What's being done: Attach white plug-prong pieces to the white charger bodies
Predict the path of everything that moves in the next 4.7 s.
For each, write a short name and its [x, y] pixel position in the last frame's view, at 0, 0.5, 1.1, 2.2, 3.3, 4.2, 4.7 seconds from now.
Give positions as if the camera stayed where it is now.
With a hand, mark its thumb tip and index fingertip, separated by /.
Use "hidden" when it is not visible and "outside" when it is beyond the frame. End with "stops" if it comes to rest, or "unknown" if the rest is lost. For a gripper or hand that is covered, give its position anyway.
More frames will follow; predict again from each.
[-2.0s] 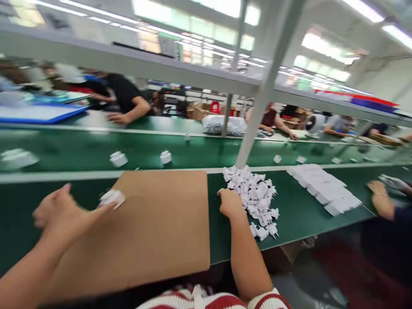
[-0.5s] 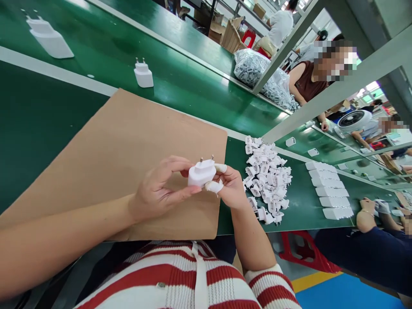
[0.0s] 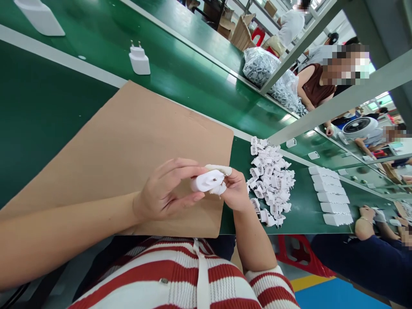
white charger with prongs: [209, 180] [203, 183] [196, 176] [193, 180] [192, 179] [193, 178] [192, 184]
left hand: [202, 191]/[209, 173] [188, 183]/[202, 175] [178, 160]/[188, 174] [176, 170]/[191, 176] [178, 157]/[189, 174] [175, 168]/[192, 174] [174, 164]/[186, 179]
right hand: [205, 191]/[205, 168] [200, 186]/[203, 170] [187, 189]/[199, 170] [194, 187]/[199, 171] [191, 190]/[199, 175] [190, 190]/[198, 177] [188, 195]/[197, 180]

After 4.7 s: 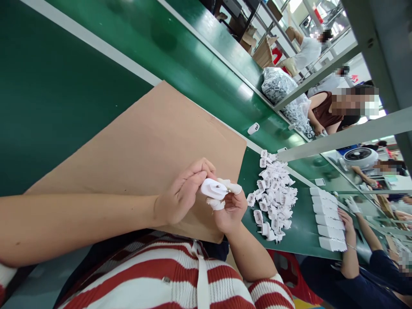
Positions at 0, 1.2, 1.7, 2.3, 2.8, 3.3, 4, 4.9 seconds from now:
white charger with prongs: [214, 189] [215, 192] [215, 189] [211, 186] [211, 187] [213, 190] [231, 171] hidden
white charger body: [254, 129] [254, 129] [254, 129] [254, 129] [254, 129] [254, 129] [254, 129] [176, 66]
left hand: [203, 169]/[211, 184] [202, 173]/[211, 187] [201, 175]/[214, 185] [203, 168]/[212, 180] [202, 172]/[213, 181] [201, 166]/[208, 184] [231, 183]/[231, 170] [184, 67]/[165, 43]
right hand: [207, 198]/[216, 186] [208, 200]/[219, 185] [210, 203]/[221, 188] [207, 197]/[216, 188] [205, 199]/[218, 189] [205, 202]/[216, 187] [227, 181]/[231, 171] [266, 180]/[265, 172]

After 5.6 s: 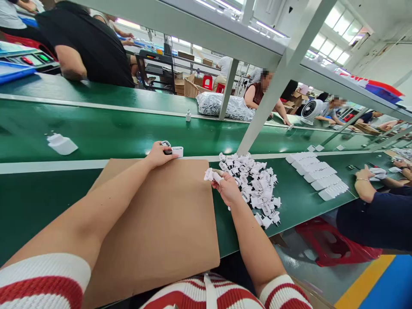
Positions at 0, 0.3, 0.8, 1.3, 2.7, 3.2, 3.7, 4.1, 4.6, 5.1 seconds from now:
white charger body: [165, 146] [163, 160] [157, 172] stops
white charger body: [177, 152] [178, 172] [176, 202] [151, 205] [186, 157] [156, 153] [121, 149] stops
white charger body: hidden hidden [231, 147] [231, 147] [231, 147] [231, 147] [196, 147] [186, 197] stops
white plug-prong piece: [211, 175] [208, 176] [201, 184] [188, 195] hidden hidden hidden hidden hidden hidden
white plug-prong piece: hidden hidden hidden hidden hidden [211, 176] [207, 176] [205, 181] [188, 195] [187, 196]
left hand: [180, 155]/[173, 151] [175, 174]/[172, 167] [183, 199]/[180, 192] [190, 203]/[187, 198] [192, 159]/[188, 158] [200, 139]/[180, 125] [195, 154]/[196, 146] [190, 204]/[188, 186] [191, 202]/[187, 200] [190, 201]/[185, 201]
right hand: [211, 177]/[211, 171] [208, 179]/[209, 171] [197, 185]/[201, 177] [197, 196]/[186, 188] [221, 178]/[219, 171] [210, 175]/[212, 172] [208, 176]/[212, 171] [201, 182]/[202, 175] [191, 193]/[184, 193] [194, 196]/[182, 197]

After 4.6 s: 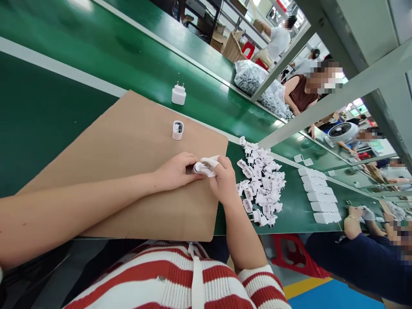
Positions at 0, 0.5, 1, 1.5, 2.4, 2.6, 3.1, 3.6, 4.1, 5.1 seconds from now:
white charger body: [178, 130] [178, 130] [178, 130] [178, 130] [194, 162] [195, 166] [194, 165] [191, 165] [198, 170] [193, 176]
white charger body: [198, 167] [197, 169] [214, 138] [209, 108] [103, 70] stops
white plug-prong piece: hidden hidden hidden [236, 159] [216, 164] [207, 165] [199, 164] [198, 163] hidden hidden
left hand: [206, 175]/[200, 171] [205, 174]/[198, 172] [210, 143]/[209, 133] [213, 115]/[194, 84] [200, 172]/[202, 153] [199, 175]/[202, 153] [201, 172]/[195, 167] [200, 172]/[192, 169] [200, 175]/[198, 168] [197, 178]/[199, 167]
right hand: [208, 168]/[201, 164] [208, 171]/[197, 167] [239, 166]/[239, 155] [236, 164]/[239, 160] [212, 162]/[215, 157] [209, 167]/[205, 159] [205, 168]/[197, 160] [205, 169]/[196, 161] [203, 175]/[211, 156] [255, 209]/[262, 204]

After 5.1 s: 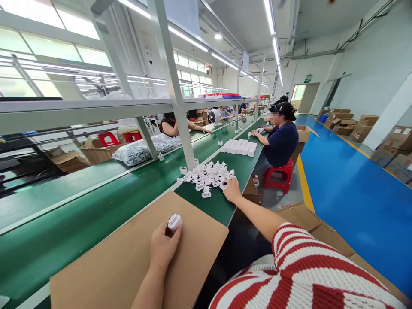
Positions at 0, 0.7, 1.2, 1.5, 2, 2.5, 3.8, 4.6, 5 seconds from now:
white charger body: [174, 223] [188, 209] [193, 200] [194, 197] [132, 193] [71, 230] stops
white charger body: hidden [190, 168] [190, 168] [190, 168] [190, 168] [190, 168] [168, 215] [165, 203] [109, 205]
white plug-prong piece: hidden hidden [225, 186] [225, 184] [187, 184] [178, 204] [176, 213] hidden hidden
left hand: [181, 225]/[176, 222] [182, 223]/[174, 224] [181, 219]/[169, 222] [182, 219]/[171, 223] [121, 216]/[113, 218] [155, 192]/[137, 192] [180, 216]/[179, 216] [172, 213]/[168, 214] [106, 218]/[95, 222]
right hand: [227, 189]/[227, 183] [226, 193]/[222, 188] [227, 189]/[221, 182] [225, 185]/[222, 181] [187, 188]/[183, 181] [175, 199]/[175, 204] [181, 209]/[169, 213] [181, 200]/[172, 191] [191, 187]/[188, 185]

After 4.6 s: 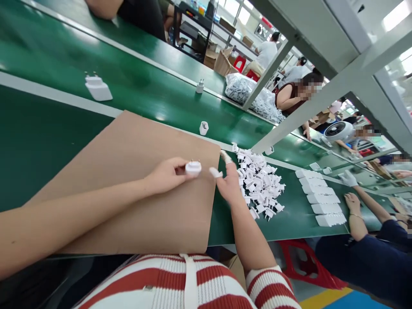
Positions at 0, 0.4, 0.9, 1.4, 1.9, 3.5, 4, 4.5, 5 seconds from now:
white charger body: [193, 168] [173, 107] [162, 107] [162, 107] [162, 107] [162, 107] hidden hidden hidden
white charger body: [203, 128] [203, 128] [199, 125] [198, 175] [188, 174] [201, 157] [183, 117] [176, 115] [169, 113]
white charger body: hidden hidden hidden hidden [242, 140] [242, 140] [242, 140] [236, 149] [229, 160]
white plug-prong piece: hidden hidden [237, 159] [217, 166] [196, 173] hidden hidden hidden hidden
white plug-prong piece: hidden hidden hidden hidden hidden [231, 154] [220, 159] [217, 166] [214, 173]
left hand: [195, 171]/[194, 166] [173, 114]/[168, 108] [194, 129]/[196, 119] [205, 183]/[197, 172] [199, 183]/[195, 181] [199, 164]/[196, 155] [182, 124]/[174, 120] unknown
right hand: [213, 170]/[218, 153] [233, 168]/[233, 161] [236, 165]/[235, 155] [216, 167]/[218, 159] [203, 177]/[193, 169] [230, 154]/[234, 146] [220, 169]/[217, 160] [206, 177]/[203, 179] [210, 178]/[209, 170]

